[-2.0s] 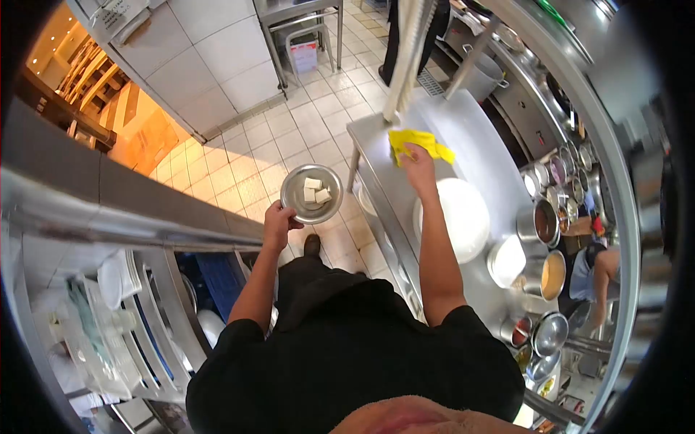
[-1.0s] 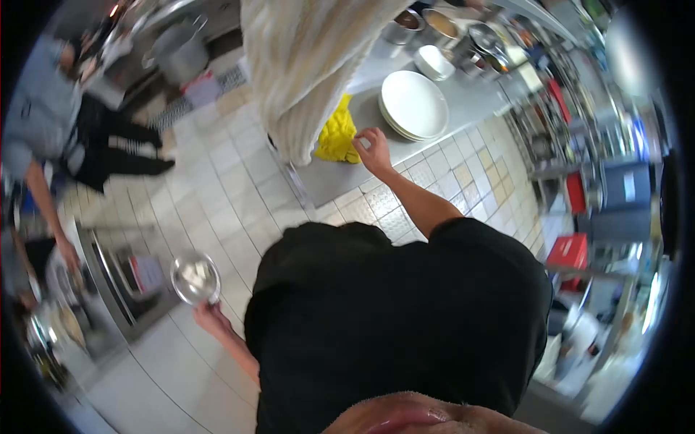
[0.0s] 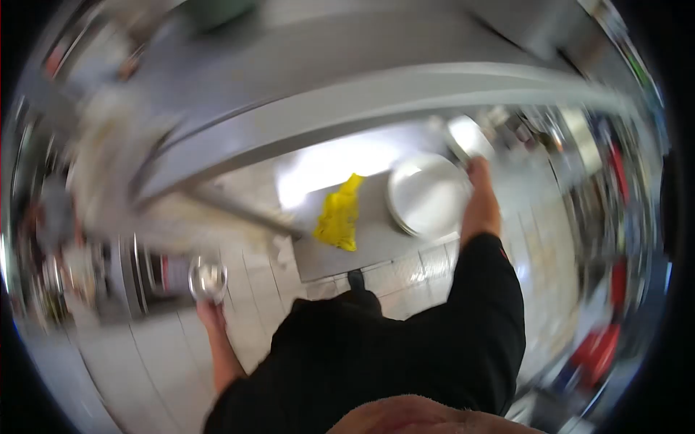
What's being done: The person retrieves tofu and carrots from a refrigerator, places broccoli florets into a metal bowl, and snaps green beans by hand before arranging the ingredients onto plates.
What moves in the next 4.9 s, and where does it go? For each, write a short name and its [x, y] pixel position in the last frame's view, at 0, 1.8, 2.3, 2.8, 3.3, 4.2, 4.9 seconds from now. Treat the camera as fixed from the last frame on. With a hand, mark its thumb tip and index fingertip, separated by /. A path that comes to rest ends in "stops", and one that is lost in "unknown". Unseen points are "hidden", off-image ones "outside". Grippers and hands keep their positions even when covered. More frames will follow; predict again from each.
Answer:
small steel bowl of tofu: [207, 279] [111, 271] [111, 271] hidden hidden hidden hidden
empty white square dish: [468, 137] [422, 267] [491, 189] [486, 143] [498, 140] hidden hidden
steel mixing bowl for broccoli: hidden hidden hidden hidden [576, 113] [521, 100] [581, 167]
left hand: [206, 295]/[208, 290] [142, 273]/[148, 272] [257, 222]/[245, 203] [326, 254]/[321, 245] [489, 194]/[485, 194] [531, 108]/[531, 109] [592, 174]/[589, 174]
right hand: [470, 156]/[469, 161] [420, 294]/[421, 293] [488, 210]/[486, 207] [486, 155]/[482, 159] [531, 180]/[527, 181] [603, 209]/[601, 209] [608, 157]/[608, 157]

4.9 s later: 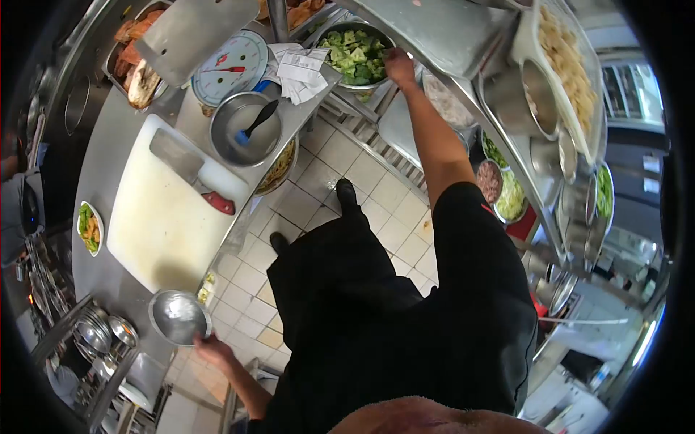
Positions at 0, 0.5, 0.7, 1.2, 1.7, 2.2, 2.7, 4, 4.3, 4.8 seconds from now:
steel mixing bowl for broccoli: [179, 317] [305, 222] [337, 171] [356, 132] [348, 137] [343, 146] [348, 145] [349, 130] [351, 130] [346, 145]
single broccoli floret: hidden hidden [381, 67] [346, 131] stops
handful of broccoli florets: hidden hidden hidden hidden hidden hidden hidden [356, 78] [351, 113] [351, 113]
left hand: [195, 333]/[195, 327] [305, 246]/[301, 240] [327, 195]/[325, 194] [343, 153]/[341, 154] [338, 160]/[336, 160] [335, 170]/[333, 168] [338, 169]/[335, 166] [342, 152]/[342, 153] [344, 152]/[341, 153] [339, 167]/[338, 166]
right hand: [385, 57]/[389, 53] [383, 50]/[385, 38] [385, 69]/[379, 63] [357, 81]/[352, 74] [343, 44]/[344, 41] [334, 36]/[337, 25] [331, 55]/[326, 47] [357, 83]/[353, 78] [378, 89]/[374, 85] [373, 41]/[372, 35]

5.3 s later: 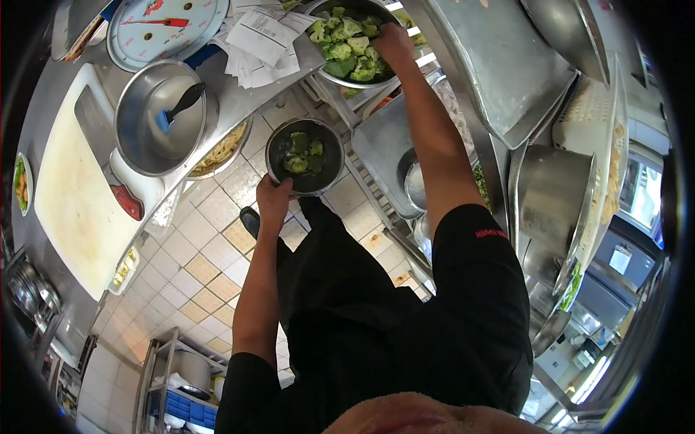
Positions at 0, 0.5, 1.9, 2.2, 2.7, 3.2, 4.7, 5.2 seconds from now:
steel mixing bowl for broccoli: [305, 156] [301, 152] [138, 298] [44, 271] [22, 250] stops
orange carrot slices: hidden hidden [51, 296] [51, 296] [51, 296] [53, 293] [37, 239] hidden
white dish of green peppers and fried pieces: [23, 183] [23, 183] [23, 183] [23, 183] [23, 183] [23, 183] [25, 179] [30, 307]
left hand: [290, 179]/[289, 176] [287, 178]/[285, 174] [146, 330]/[141, 322] [58, 298]/[59, 294] [26, 257]/[34, 248] [53, 316]/[56, 320] [36, 196]/[36, 194] [40, 316]/[40, 308]
right hand: [381, 32]/[385, 25] [340, 51]/[340, 36] [204, 161]/[207, 155] [112, 268]/[113, 261] [114, 297]/[117, 291] [57, 298]/[56, 294] [65, 240]/[68, 237] [67, 284]/[70, 283]

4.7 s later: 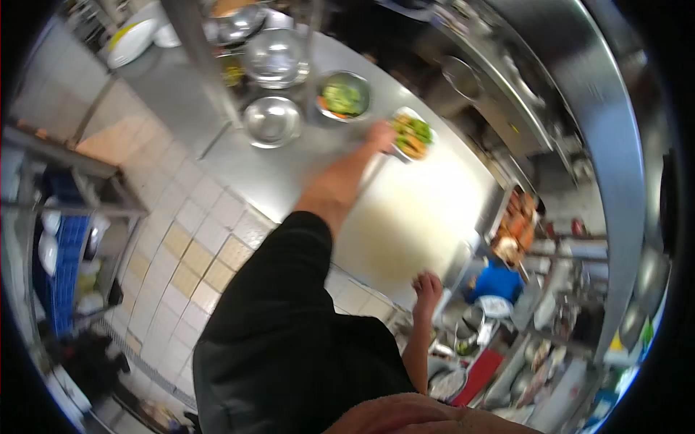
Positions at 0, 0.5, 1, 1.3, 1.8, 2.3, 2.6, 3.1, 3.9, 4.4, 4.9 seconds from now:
white dish of green peppers and fried pieces: [409, 135] [347, 157] [98, 134] [66, 106] [52, 76] [77, 26] [86, 6] outside outside outside hidden
left hand: [388, 143]/[387, 139] [318, 157]/[319, 153] [95, 147]/[102, 140] [63, 124]/[65, 120] [49, 89]/[51, 87] [72, 35]/[74, 34] [81, 14]/[84, 14] outside [104, 1]/[103, 5] outside outside
right hand: [427, 274]/[424, 273] [390, 264]/[388, 265] [190, 185]/[198, 179] [96, 106]/[101, 101] [75, 17]/[79, 7] [97, 2]/outside outside outside outside/[119, 1] [110, 1]/[113, 1] [99, 21]/[103, 22]

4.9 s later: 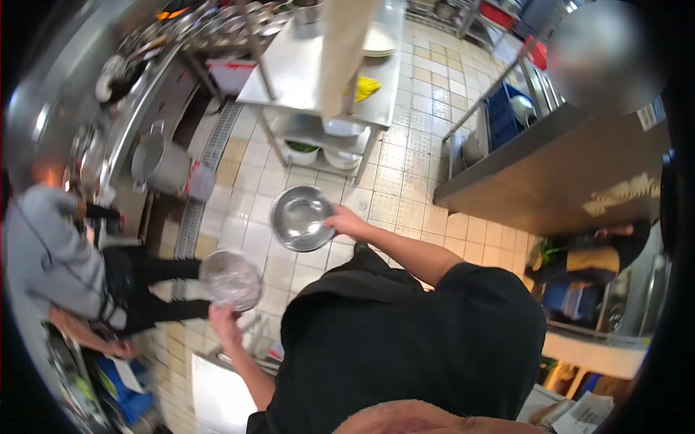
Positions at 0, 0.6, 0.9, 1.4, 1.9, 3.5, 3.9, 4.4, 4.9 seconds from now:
steel bowl with pink residue: [231, 281] [410, 81] [423, 43] [415, 9] outside hidden hidden hidden hidden
empty shiny steel bowl: [303, 218] [462, 98] [468, 81] [460, 33] outside outside stops
left hand: [231, 303]/[224, 298] [397, 87]/[395, 85] [416, 47]/[413, 47] [411, 12]/[408, 13] [407, 3]/[404, 4] [433, 11]/[428, 12] [431, 9]/[434, 13] outside outside/[393, 0]
right hand: [325, 224]/[321, 214] [467, 113]/[466, 113] [474, 91]/[471, 92] [465, 40]/[463, 41] outside outside outside outside outside

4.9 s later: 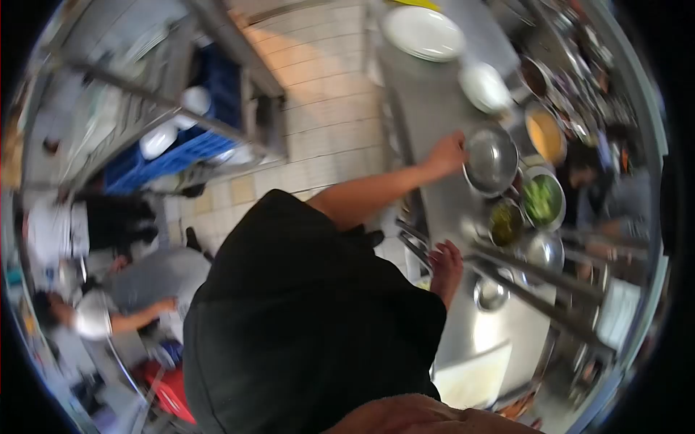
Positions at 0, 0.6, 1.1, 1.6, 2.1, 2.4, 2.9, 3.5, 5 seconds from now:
shallow empty steel bowl: [490, 161] [461, 160] stops
large steel colander: hidden hidden [167, 81] [200, 53] [318, 105] [388, 202] [489, 392] [525, 388] hidden
left hand: [465, 154]/[460, 148] [215, 61]/[223, 63] [194, 84]/[198, 84] [206, 66]/[208, 64] [301, 133]/[303, 130] [350, 196]/[350, 197] [471, 354]/[472, 351] [519, 373]/[517, 372] [219, 61]/[216, 63]
right hand: [446, 250]/[445, 243] [384, 213]/[386, 213] [361, 192]/[363, 192] [366, 195]/[368, 196] [377, 245]/[379, 243] [399, 317]/[403, 312] [423, 399]/[424, 396] [423, 398]/[422, 392] [363, 175]/[363, 176]

